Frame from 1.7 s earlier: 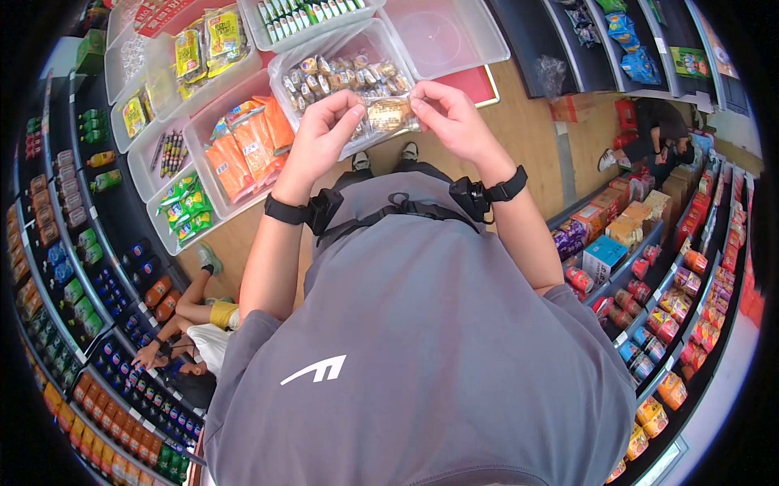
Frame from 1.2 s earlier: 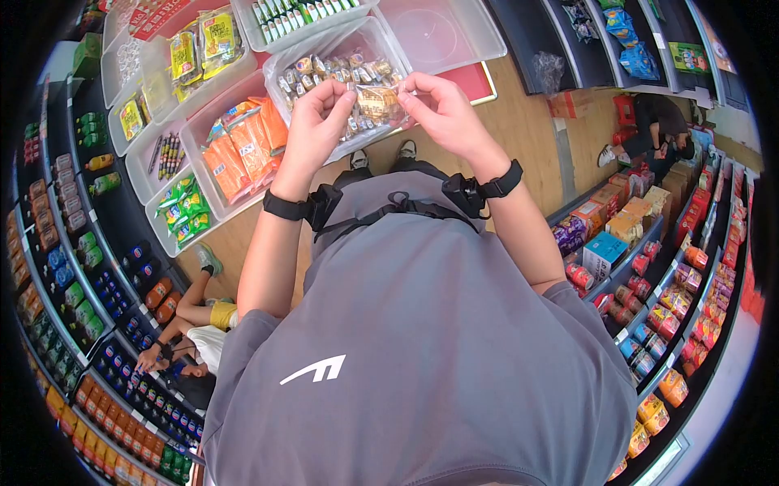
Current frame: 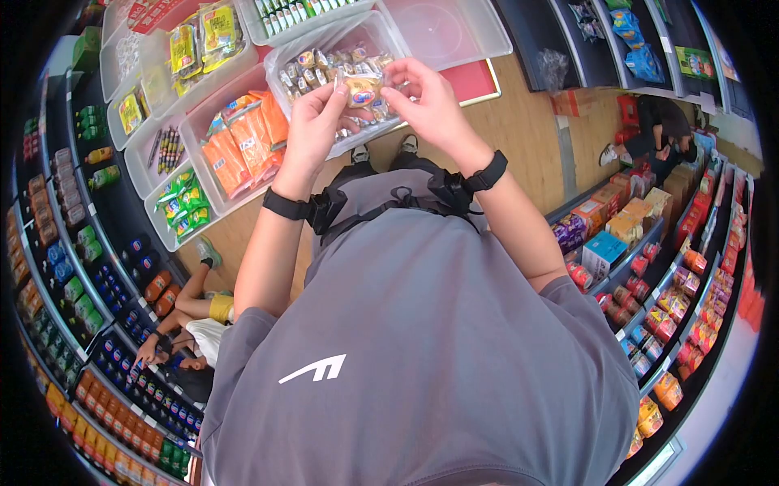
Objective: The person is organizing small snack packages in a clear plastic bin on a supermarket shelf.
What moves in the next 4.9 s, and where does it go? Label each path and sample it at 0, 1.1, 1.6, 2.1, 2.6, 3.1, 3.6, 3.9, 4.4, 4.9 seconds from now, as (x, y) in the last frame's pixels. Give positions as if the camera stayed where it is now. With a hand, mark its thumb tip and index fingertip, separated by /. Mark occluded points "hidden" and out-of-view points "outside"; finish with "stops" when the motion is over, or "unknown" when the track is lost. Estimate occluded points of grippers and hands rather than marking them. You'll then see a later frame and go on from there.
small clear-wrapped round biscuit packet: (363, 91) (350, 73) (360, 83) (367, 88) hidden hidden hidden hidden hidden hidden
small clear-wrapped round biscuit packet: hidden hidden hidden hidden hidden hidden (391, 54) (390, 60) (397, 67) (406, 75)
left hand: (345, 87)/(361, 87) (350, 78)/(345, 72) (361, 82)/(343, 80) (366, 86)/(356, 85) (365, 85)/(353, 88) (368, 82)/(352, 82) (369, 79)/(356, 79) (385, 72)/(379, 72) (397, 74)/(394, 72) (400, 80)/(402, 71)
right hand: (386, 91)/(387, 74) (372, 77)/(371, 70) (376, 90)/(373, 80) (374, 98)/(370, 92) (374, 96)/(373, 95) (378, 95)/(372, 89) (403, 66)/(403, 64) (408, 69)/(407, 66) (405, 73)/(403, 69) (415, 76)/(416, 71)

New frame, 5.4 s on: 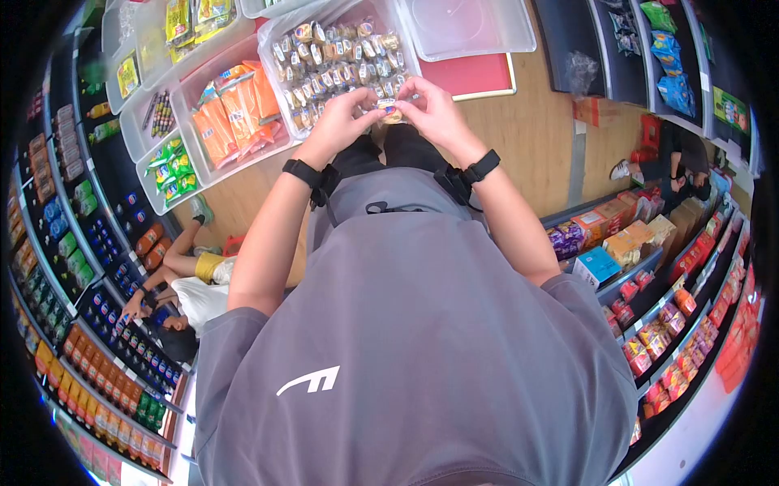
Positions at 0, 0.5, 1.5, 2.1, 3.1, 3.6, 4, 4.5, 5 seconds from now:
small clear-wrapped round biscuit packet: (389, 113) (393, 128) (496, 217) (474, 205) (461, 150) (469, 138) stops
left hand: (381, 113)/(375, 103) (375, 132)/(379, 121) (490, 211)/(487, 214) (471, 199)/(466, 202) (456, 146)/(455, 148) (465, 132)/(462, 136) (468, 136)/(466, 137) (469, 132)/(468, 132) (471, 127)/(470, 127)
right hand: (399, 103)/(401, 98) (407, 122)/(408, 123) (504, 220)/(502, 222) (478, 208)/(478, 209) (467, 153)/(465, 152) (473, 142)/(473, 143) (479, 141)/(477, 142) (480, 139)/(479, 139) (471, 140)/(470, 138)

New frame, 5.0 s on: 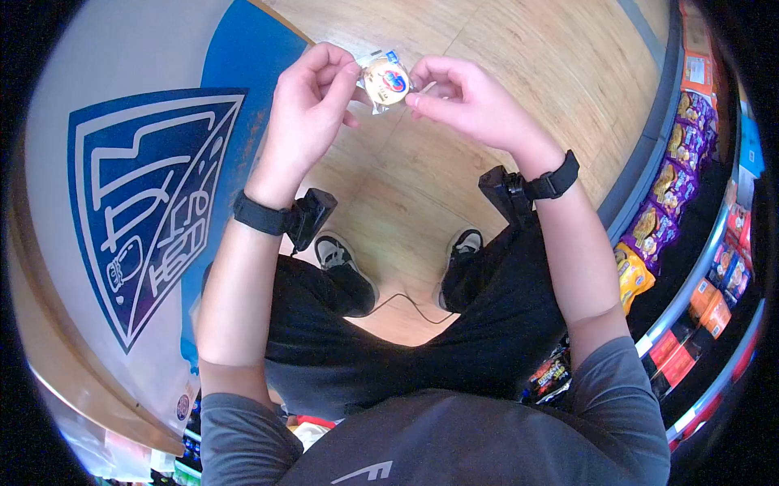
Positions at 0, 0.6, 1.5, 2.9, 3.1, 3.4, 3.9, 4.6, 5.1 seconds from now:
small clear-wrapped round biscuit packet: (385, 81) (396, 73) (407, 75) (399, 69) (398, 72) (395, 70) (396, 68) stops
left hand: (357, 65)/(358, 69) (371, 89)/(365, 83) (367, 79)/(363, 73) (363, 82)/(356, 83) (359, 84)/(354, 88) (344, 78)/(345, 82) (344, 77)/(348, 77) (368, 72)/(362, 75) (371, 66)/(367, 70)
right hand: (408, 100)/(409, 95) (423, 78)/(426, 66) (443, 78)/(450, 74) (432, 68)/(434, 69) (433, 72)/(435, 71) (432, 71)/(434, 68) (434, 69)/(436, 66) (429, 64)/(426, 66) (428, 55)/(420, 67)

